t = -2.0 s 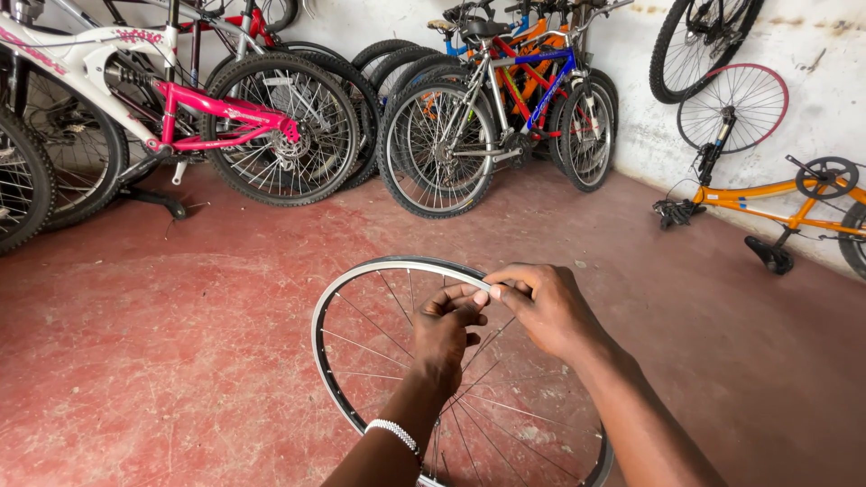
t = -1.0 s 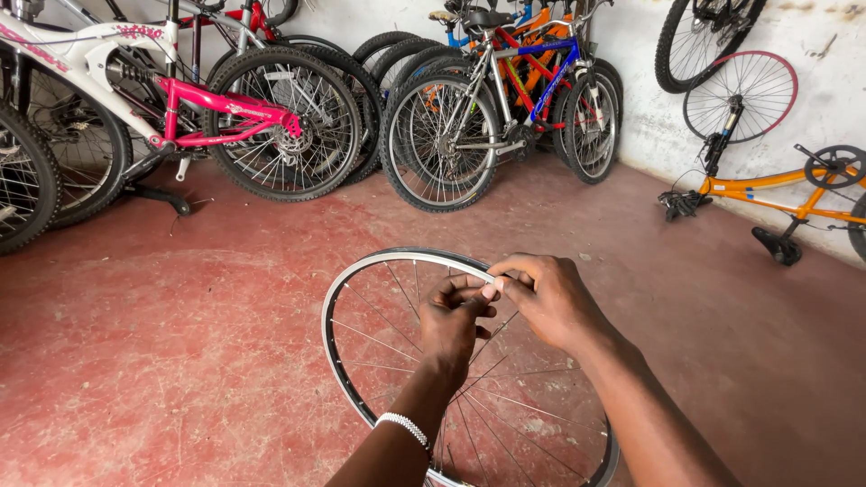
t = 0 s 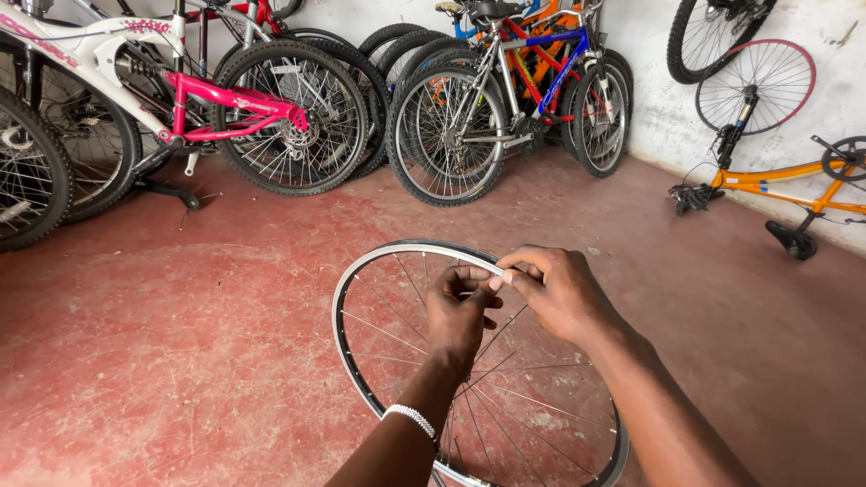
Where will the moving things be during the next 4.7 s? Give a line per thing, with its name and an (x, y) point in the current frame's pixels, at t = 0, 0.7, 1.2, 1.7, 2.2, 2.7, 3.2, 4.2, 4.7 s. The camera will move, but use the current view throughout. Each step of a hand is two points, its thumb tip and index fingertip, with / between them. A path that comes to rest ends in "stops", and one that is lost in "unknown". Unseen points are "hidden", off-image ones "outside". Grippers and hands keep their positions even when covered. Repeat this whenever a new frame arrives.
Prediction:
silver spoked bicycle wheel without tire: (482, 368) (472, 370) (463, 363) (464, 364) (471, 364) stops

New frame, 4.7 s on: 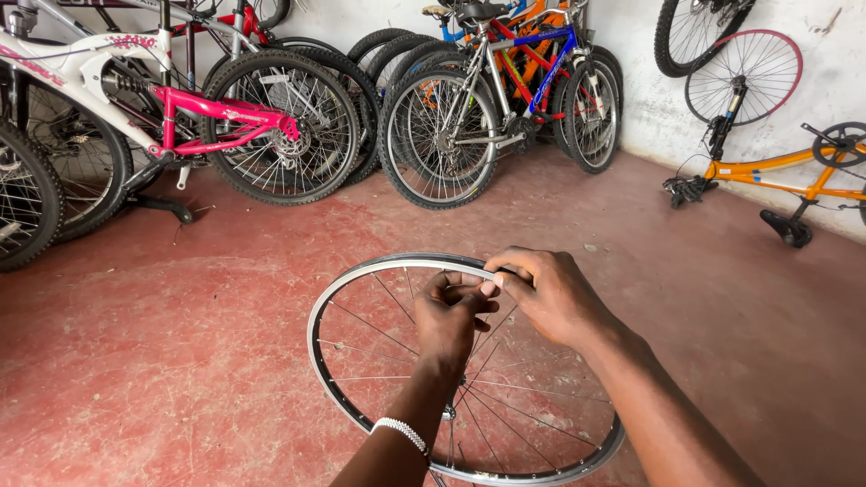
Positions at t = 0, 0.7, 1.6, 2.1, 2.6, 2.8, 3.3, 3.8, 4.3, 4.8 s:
left hand: (490, 284)/(478, 285) (491, 287)/(485, 285) (487, 283)/(481, 285) (489, 290)/(479, 292) (480, 283)/(487, 284) (485, 287)/(479, 286) (481, 286)/(481, 285) (472, 281)/(488, 288) (483, 340)/(482, 341) (476, 352)/(473, 365)
right hand: (502, 281)/(481, 275) (507, 282)/(486, 278) (497, 282)/(479, 278) (502, 282)/(484, 279) (501, 282)/(485, 279) (501, 281)/(483, 277) (498, 281)/(479, 277) (495, 282)/(475, 276) (499, 283)/(508, 272) (501, 311)/(507, 319)

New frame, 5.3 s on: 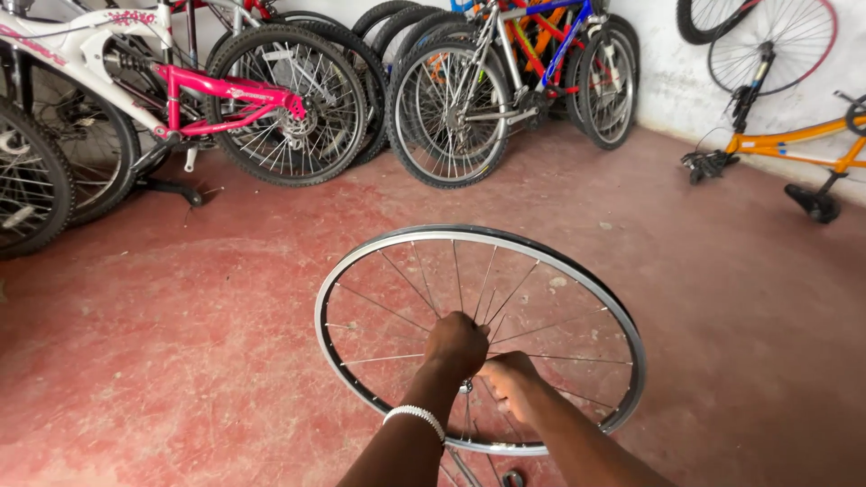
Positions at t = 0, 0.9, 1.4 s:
silver spoked bicycle wheel without tire: (479, 341) (465, 340) (453, 343)
left hand: (484, 331)/(472, 344) (474, 330)/(476, 330) (475, 251)/(475, 256)
right hand: (473, 365)/(476, 380) (499, 312)/(490, 325) (522, 273)/(520, 279)

